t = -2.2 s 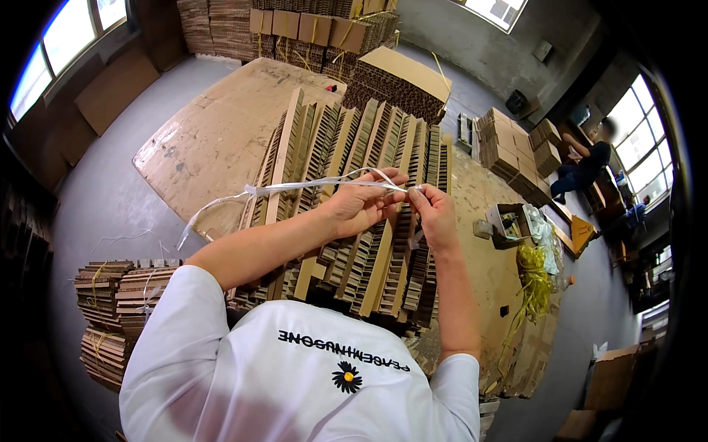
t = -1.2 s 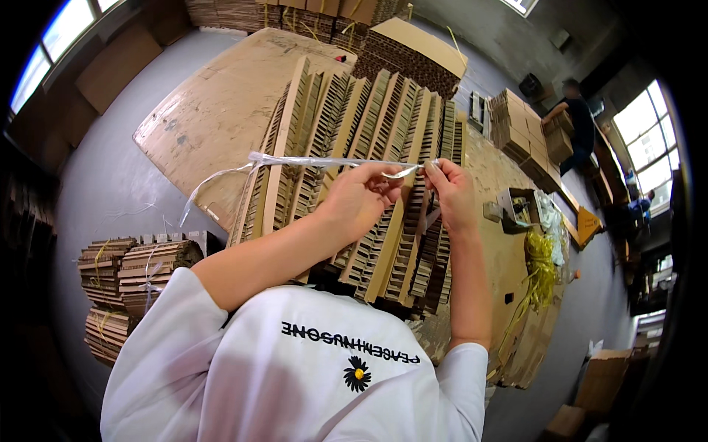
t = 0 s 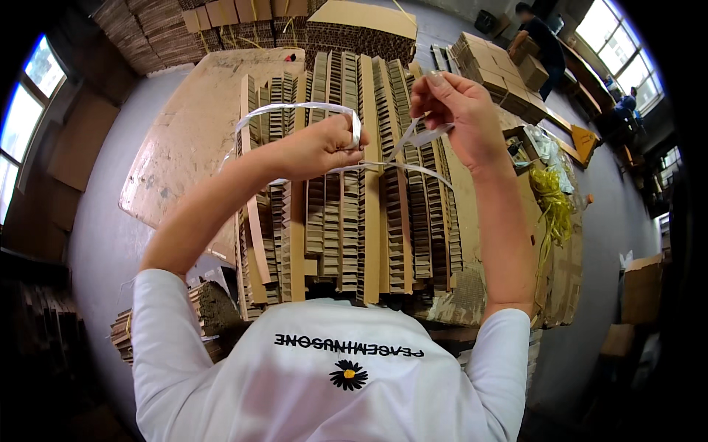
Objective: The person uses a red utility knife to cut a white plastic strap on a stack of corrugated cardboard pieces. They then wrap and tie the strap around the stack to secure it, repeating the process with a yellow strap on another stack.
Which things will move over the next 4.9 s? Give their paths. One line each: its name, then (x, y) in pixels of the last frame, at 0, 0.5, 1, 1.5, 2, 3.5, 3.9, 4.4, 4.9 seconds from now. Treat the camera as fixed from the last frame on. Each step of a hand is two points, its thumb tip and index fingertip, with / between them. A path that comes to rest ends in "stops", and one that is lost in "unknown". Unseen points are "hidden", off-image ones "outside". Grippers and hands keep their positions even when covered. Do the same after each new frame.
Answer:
bundle of honeycomb cardboard strips: (348, 182) (348, 182) (304, 179) (263, 173) (252, 184) (278, 186) (296, 182) (353, 189) (370, 198)
white plastic strap: (365, 164) (358, 143) (255, 141) (200, 167) (183, 172) (202, 178) (210, 165) (341, 147) (351, 151)
left hand: (362, 157)/(350, 158) (371, 124)/(373, 143) (169, 136)/(175, 151) (136, 187)/(144, 198) (141, 187)/(146, 197) (138, 178)/(143, 190) (111, 70)/(113, 109) (231, 101)/(228, 118) (309, 52)/(299, 77)
right hand: (433, 73)/(418, 91) (394, 49)/(381, 77) (417, 113)/(404, 107) (284, 66)/(294, 52) (172, 125)/(183, 107) (407, 150)/(396, 162) (444, 211)/(418, 207) (474, 229)/(454, 226) (453, 263)/(433, 248)

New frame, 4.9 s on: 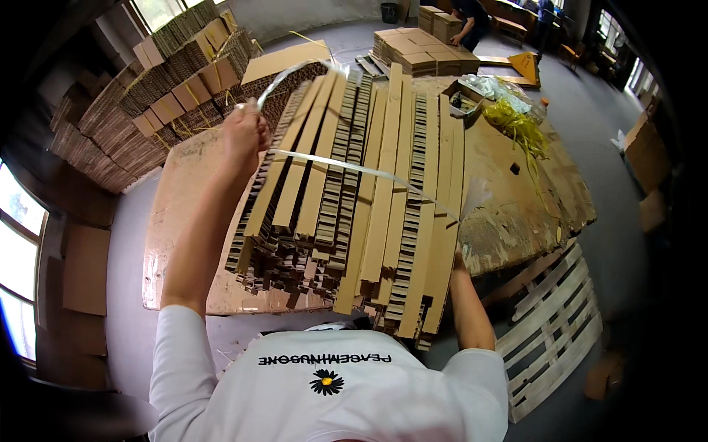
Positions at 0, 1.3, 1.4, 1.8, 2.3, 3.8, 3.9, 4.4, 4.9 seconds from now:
bundle of honeycomb cardboard strips: (354, 199) (314, 200) (314, 200) (314, 200) (314, 200) (314, 200) (314, 200) (314, 200) (361, 189)
white plastic strap: (315, 159) (304, 159) (301, 164) (331, 139) (289, 159) (330, 137) (335, 141) (348, 126) (349, 147)
left hand: (252, 100)/(253, 122) (260, 102)/(271, 132) (256, 104)/(263, 141) (272, 100)/(282, 120) (270, 108)/(271, 130) (312, 96)/(327, 115) (309, 101)/(325, 117) (347, 135)/(334, 147) (348, 107)/(337, 132)
right hand: (453, 220)/(430, 217) (365, 117)/(358, 150) (358, 129)/(365, 161) (354, 116)/(356, 123) (359, 96)/(353, 129) (345, 104)/(354, 132) (353, 109)/(359, 136) (353, 88)/(351, 97) (456, 240)/(439, 243)

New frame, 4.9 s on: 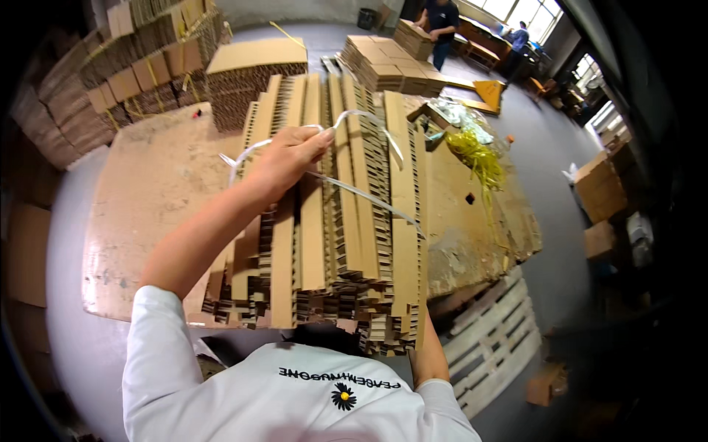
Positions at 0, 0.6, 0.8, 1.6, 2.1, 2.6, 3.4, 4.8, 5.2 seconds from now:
bundle of honeycomb cardboard strips: (321, 210) (483, 188) (511, 138) (380, 164) (310, 184) (310, 170) (376, 167) (321, 162) (320, 170)
white plastic strap: (326, 177) (579, 233) (423, 182) (278, 232) (279, 214) (274, 198) (250, 207) (229, 208) (228, 213)
right hand: (408, 265)/(390, 266) (481, 230)/(462, 219) (518, 169)/(494, 154) outside (284, 59)/(300, 42) (302, 65)/(310, 51) (377, 56)/(411, 44) (284, 51)/(293, 35) (240, 59)/(265, 39)

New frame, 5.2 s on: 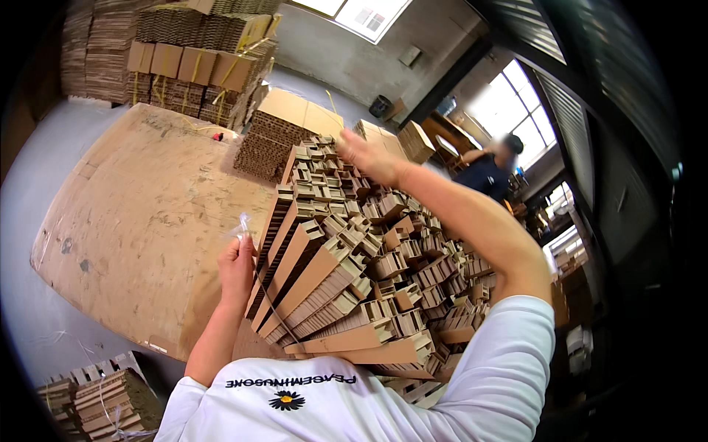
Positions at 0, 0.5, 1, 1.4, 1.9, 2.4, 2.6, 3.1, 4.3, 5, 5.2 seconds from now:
bundle of honeycomb cardboard strips: (360, 265) (370, 281) (377, 275) (380, 263) (356, 251) (381, 267) (358, 257) (370, 261) (364, 272) (402, 298) (376, 287)
white plastic strap: (252, 265) (248, 262) (247, 247) (253, 253) (246, 254) (262, 260) (256, 257) (261, 258) (268, 278) (377, 296) (314, 315)
left hand: (248, 236)/(254, 257) (238, 231)/(243, 250) (238, 225)/(242, 247) (243, 212)/(246, 230) (240, 207)/(243, 227) (253, 215)/(256, 233) (251, 216)/(256, 235) (255, 217)/(260, 236) (257, 216)/(257, 232) (358, 254)/(347, 270) (297, 280)/(283, 293)
right hand: (343, 145)/(351, 127) (458, 171)/(458, 145) (506, 207)/(482, 188) (465, 234)/(463, 202) (501, 242)/(480, 188) (379, 329)/(389, 246) (396, 291)/(402, 203) (307, 244)/(322, 178) (503, 272)/(499, 251) (382, 342)/(374, 335) (371, 347)/(363, 341)

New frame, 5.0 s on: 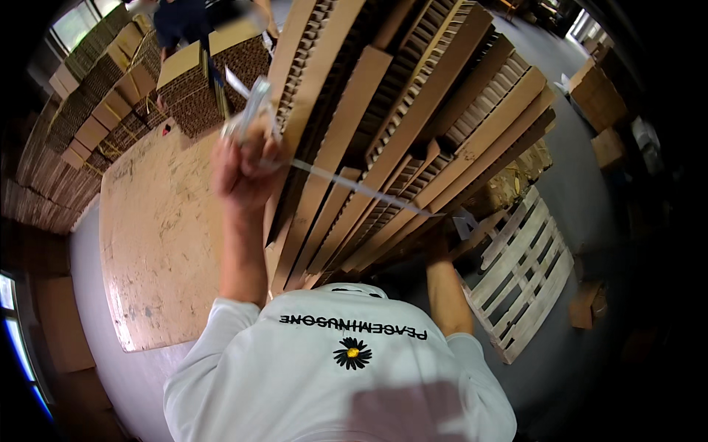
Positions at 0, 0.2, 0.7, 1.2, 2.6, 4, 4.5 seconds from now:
bundle of honeycomb cardboard strips: (393, 138) (357, 143) (321, 174) (232, 223) (260, 205) (433, 109) (437, 106)
white plastic strap: (299, 166) (258, 230) (213, 272) (179, 264) (215, 275) (455, 47) (450, 56)
left hand: (222, 143)/(237, 165) (199, 213)/(208, 231) (185, 251)/(194, 271) (183, 278)/(201, 282) (188, 200)/(199, 199) (350, 211)/(283, 129) (377, 179)/(393, 127)
right hand: (424, 196)/(414, 192) (418, 207)/(407, 203) (398, 268)/(390, 262) (211, 292)/(191, 278) (227, 297)/(226, 299) (469, 28)/(464, 48) (467, 35)/(466, 42)

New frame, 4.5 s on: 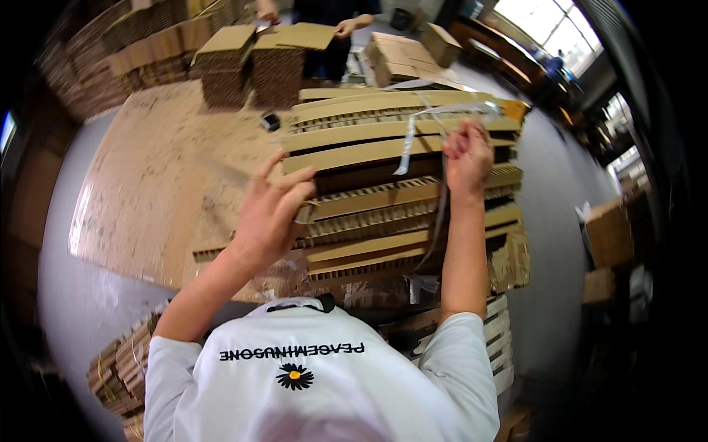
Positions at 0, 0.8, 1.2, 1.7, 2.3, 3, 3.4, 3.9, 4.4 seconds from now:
bundle of honeycomb cardboard strips: (404, 182) (423, 188) (410, 191) (388, 195) (387, 187) (369, 179) (387, 188) (267, 179) (242, 175)
white plastic strap: (442, 138) (447, 145) (446, 150) (448, 140) (452, 154) (458, 143) (446, 156) (263, 167) (263, 164)
left hand: (293, 221)/(315, 181) (425, 185)/(433, 175) (358, 200)/(350, 159) (156, 239)/(174, 203) (202, 214)/(191, 203) (296, 188)/(299, 176) (293, 216)/(320, 218) (147, 213)/(171, 206) (144, 170)/(149, 138)
right hand: (471, 122)/(465, 129) (473, 114)/(468, 126) (475, 114)/(469, 122) (477, 109)/(472, 121) (486, 126)/(477, 135) (494, 124)/(484, 124) (485, 108)/(481, 128) (292, 130)/(285, 144) (280, 139)/(272, 154)

